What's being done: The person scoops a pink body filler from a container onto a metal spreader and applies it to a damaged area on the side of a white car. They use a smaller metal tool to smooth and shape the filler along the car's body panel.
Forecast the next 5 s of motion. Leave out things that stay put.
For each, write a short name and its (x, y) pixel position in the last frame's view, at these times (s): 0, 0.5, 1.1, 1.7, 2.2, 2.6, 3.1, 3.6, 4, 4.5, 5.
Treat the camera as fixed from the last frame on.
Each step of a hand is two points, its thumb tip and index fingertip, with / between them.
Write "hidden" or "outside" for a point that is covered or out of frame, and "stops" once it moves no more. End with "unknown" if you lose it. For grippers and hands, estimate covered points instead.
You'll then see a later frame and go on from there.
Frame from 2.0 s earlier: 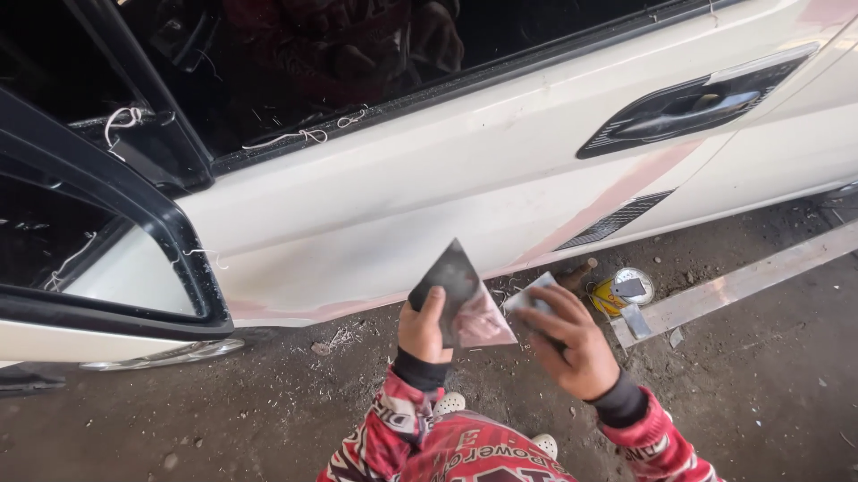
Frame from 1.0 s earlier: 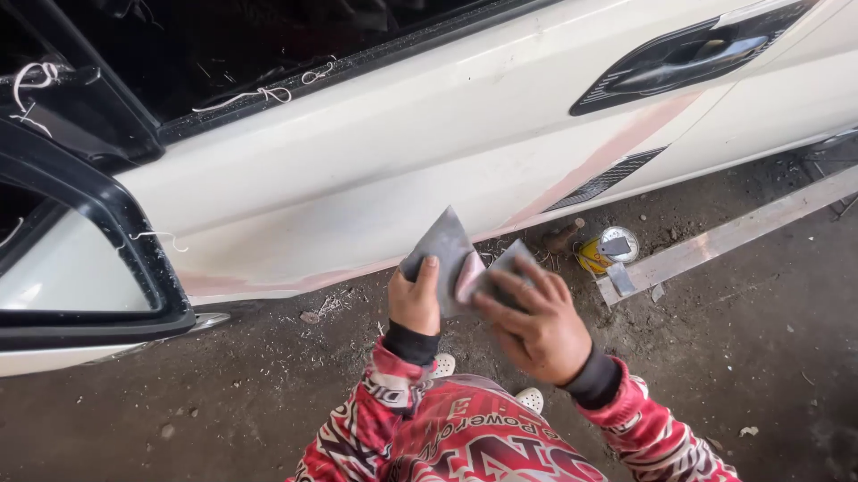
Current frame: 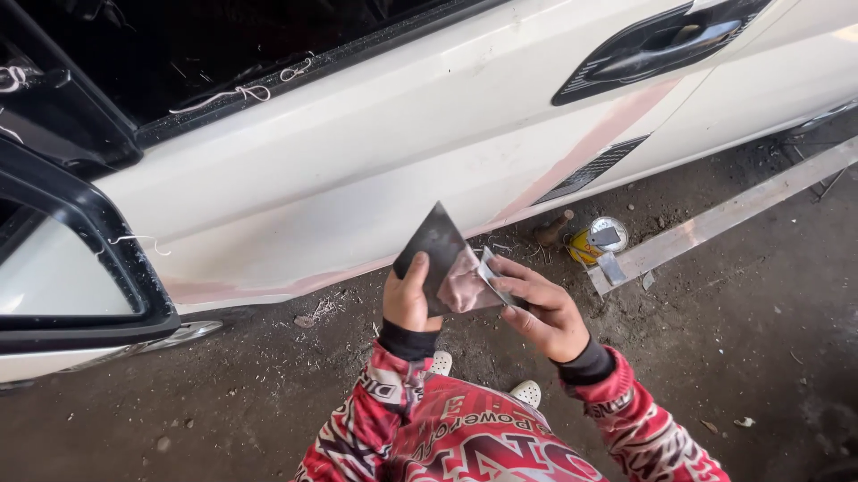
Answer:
metal spreader with pink filler: (446, 264) (455, 250) (454, 254) (467, 269) (476, 276) (485, 265) (485, 270) (507, 281) (491, 266) (498, 262) (490, 272)
small metal smoothing blade: (496, 276) (490, 278) (504, 272) (531, 259) (515, 295) (538, 300) (526, 301) (550, 288) (536, 305) (531, 298) (572, 283)
left hand: (423, 255)/(435, 239) (443, 259)/(443, 241) (442, 261)/(439, 247) (451, 271)/(452, 254) (462, 267)/(471, 253) (472, 264)/(473, 259) (474, 272)/(473, 266) (495, 292)/(500, 280) (478, 267)/(477, 255) (485, 268)/(487, 258) (475, 266)/(485, 256)
right hand: (509, 315)/(495, 286) (485, 330)/(470, 306) (491, 324)/(478, 299) (523, 305)/(516, 274) (528, 344)/(519, 316) (522, 345)/(509, 316) (513, 350)/(505, 320) (533, 331)/(530, 302) (527, 358)/(515, 334) (518, 344)/(510, 317) (560, 323)/(560, 290)

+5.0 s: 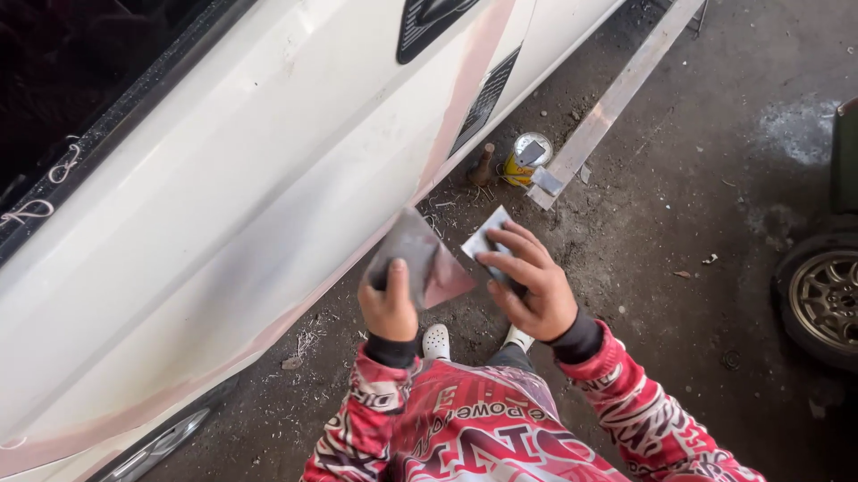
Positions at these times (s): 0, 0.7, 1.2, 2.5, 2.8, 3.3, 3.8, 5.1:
metal spreader with pink filler: (417, 261) (419, 260) (438, 259) (412, 252) (427, 259) (442, 252) (464, 227) (505, 224)
small metal smoothing blade: (492, 242) (495, 251) (476, 271) (483, 270) (497, 263) (477, 282) (533, 231) (519, 173)
left hand: (400, 263)/(407, 247) (390, 249)/(397, 231) (419, 258)/(427, 243) (396, 255)/(404, 237) (401, 252)/(413, 233) (428, 265)/(431, 246) (438, 219)/(443, 200) (485, 209)/(494, 199)
right hand: (498, 286)/(482, 255) (505, 292)/(487, 269) (496, 316)/(483, 288) (489, 319)/(470, 299) (510, 302)/(489, 278) (487, 329)/(466, 309) (548, 262)/(534, 237) (615, 347)/(617, 346)

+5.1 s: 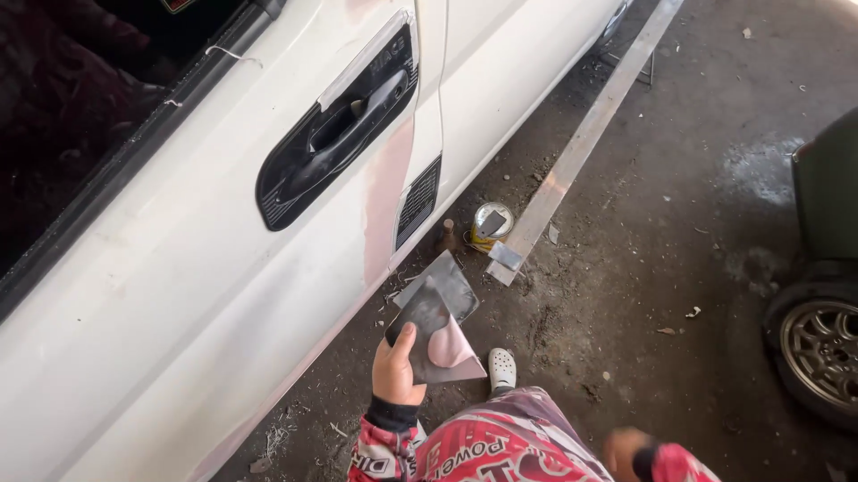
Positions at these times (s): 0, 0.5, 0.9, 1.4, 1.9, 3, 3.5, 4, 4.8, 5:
metal spreader with pink filler: (434, 337) (434, 342) (435, 341) (459, 341) (416, 316) (508, 249) (518, 232) (521, 237) (504, 247) (459, 294)
small metal smoothing blade: (442, 283) (447, 291) (444, 293) (468, 290) (529, 308) (563, 312) (568, 294) (566, 300) (540, 307) (512, 326)
left hand: (410, 327)/(422, 310) (410, 328)/(422, 314) (411, 328)/(424, 317) (433, 328)/(448, 317) (379, 322)/(391, 300) (477, 465)/(487, 457) unknown

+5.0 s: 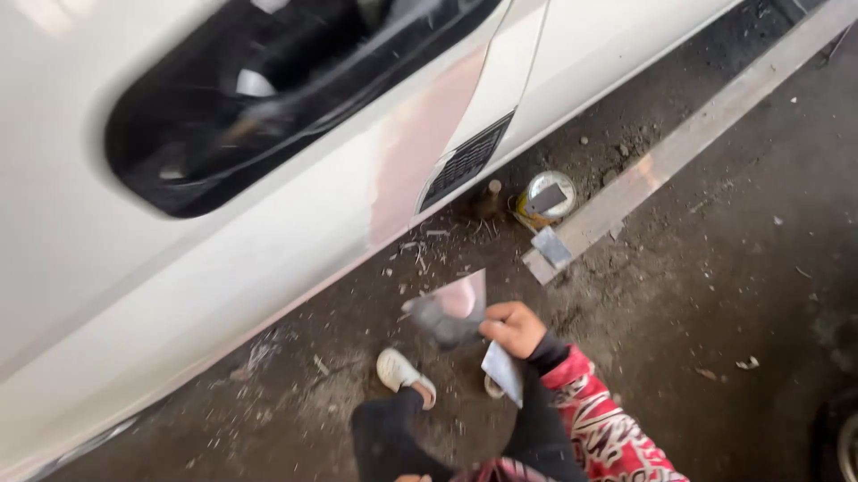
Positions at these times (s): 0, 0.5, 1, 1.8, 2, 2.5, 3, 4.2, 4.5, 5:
metal spreader with pink filler: (450, 308) (439, 275) (446, 278) (394, 286) (390, 293) (376, 317) (372, 323) (359, 325) stops
small metal smoothing blade: (504, 374) (471, 321) (472, 286) (433, 294) (411, 304) (399, 277) (396, 288) (405, 271) stops
left hand: outside/(432, 471) (427, 285)/(431, 277) (427, 278)/(436, 270) (382, 290)/(389, 282) (382, 301)/(385, 289) (363, 316)/(369, 307) (359, 324)/(367, 311) (345, 327)/(353, 310) stops
right hand: (487, 327)/(494, 335) (463, 289)/(461, 300) (472, 278)/(474, 270) (431, 309)/(434, 293) (406, 321)/(406, 310) (394, 289)/(393, 280) (395, 297)/(395, 284) (406, 274)/(411, 259) stops

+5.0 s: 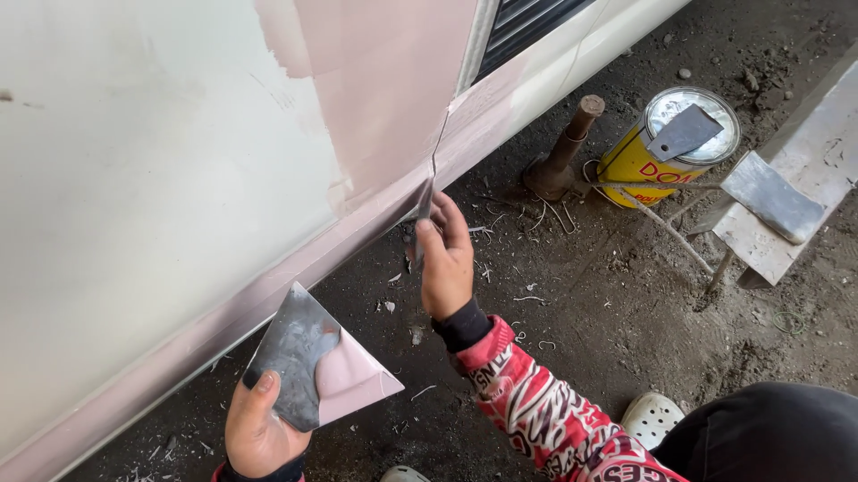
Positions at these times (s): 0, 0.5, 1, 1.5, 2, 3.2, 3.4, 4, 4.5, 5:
metal spreader with pink filler: (315, 361) (317, 347) (321, 344) (326, 345) (323, 348) (321, 353) (323, 353) (314, 355) (315, 359) (315, 364)
small metal smoothing blade: (422, 214) (426, 239) (408, 208) (404, 202) (389, 222) (404, 242) (399, 227) (422, 245) (378, 246) (385, 253)
left hand: (269, 373)/(299, 324) (283, 349)/(305, 309) (287, 353)/(307, 311) (292, 354)/(314, 311) (289, 355)/(311, 310) (286, 360)/(312, 315) (287, 358)/(314, 315) (278, 358)/(303, 311) (274, 368)/(309, 316) (271, 374)/(310, 322)
right hand: (419, 227)/(429, 192) (411, 271)/(414, 234) (401, 246)/(397, 206) (393, 244)/(390, 201) (377, 262)/(372, 225) (430, 217)/(395, 214) (424, 196)/(388, 203) (461, 207)/(413, 204) (409, 217)/(372, 217) (425, 223)/(381, 222)

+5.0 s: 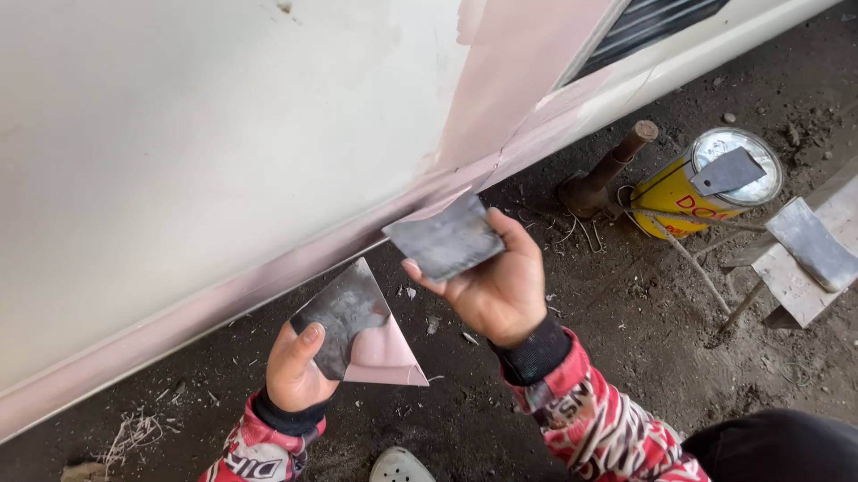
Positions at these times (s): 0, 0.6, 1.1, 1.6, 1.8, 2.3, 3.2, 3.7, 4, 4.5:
metal spreader with pink filler: (357, 329) (400, 367) (398, 407) (405, 420) (407, 429) (411, 437) (414, 459) (418, 458) (423, 444) (438, 372)
small metal smoothing blade: (444, 236) (488, 231) (382, 241) (376, 264) (363, 274) (343, 273) (303, 299) (325, 302) (378, 282) (463, 219)
left hand: (317, 330)/(355, 289) (379, 356)/(405, 339) (370, 386)/(402, 375) (374, 404)/(410, 392) (373, 410)/(413, 397) (372, 425)/(411, 409) (381, 449)/(413, 431) (390, 449)/(419, 432) (395, 428)/(421, 419) (415, 357)/(440, 347)
right hand: (492, 213)/(443, 206) (475, 256)/(493, 216) (370, 282)/(359, 257) (360, 304)/(348, 269) (350, 319)/(337, 282) (330, 318)/(317, 286) (291, 340)/(272, 314) (306, 346)/(303, 312) (368, 322)/(363, 289) (446, 255)/(456, 217)

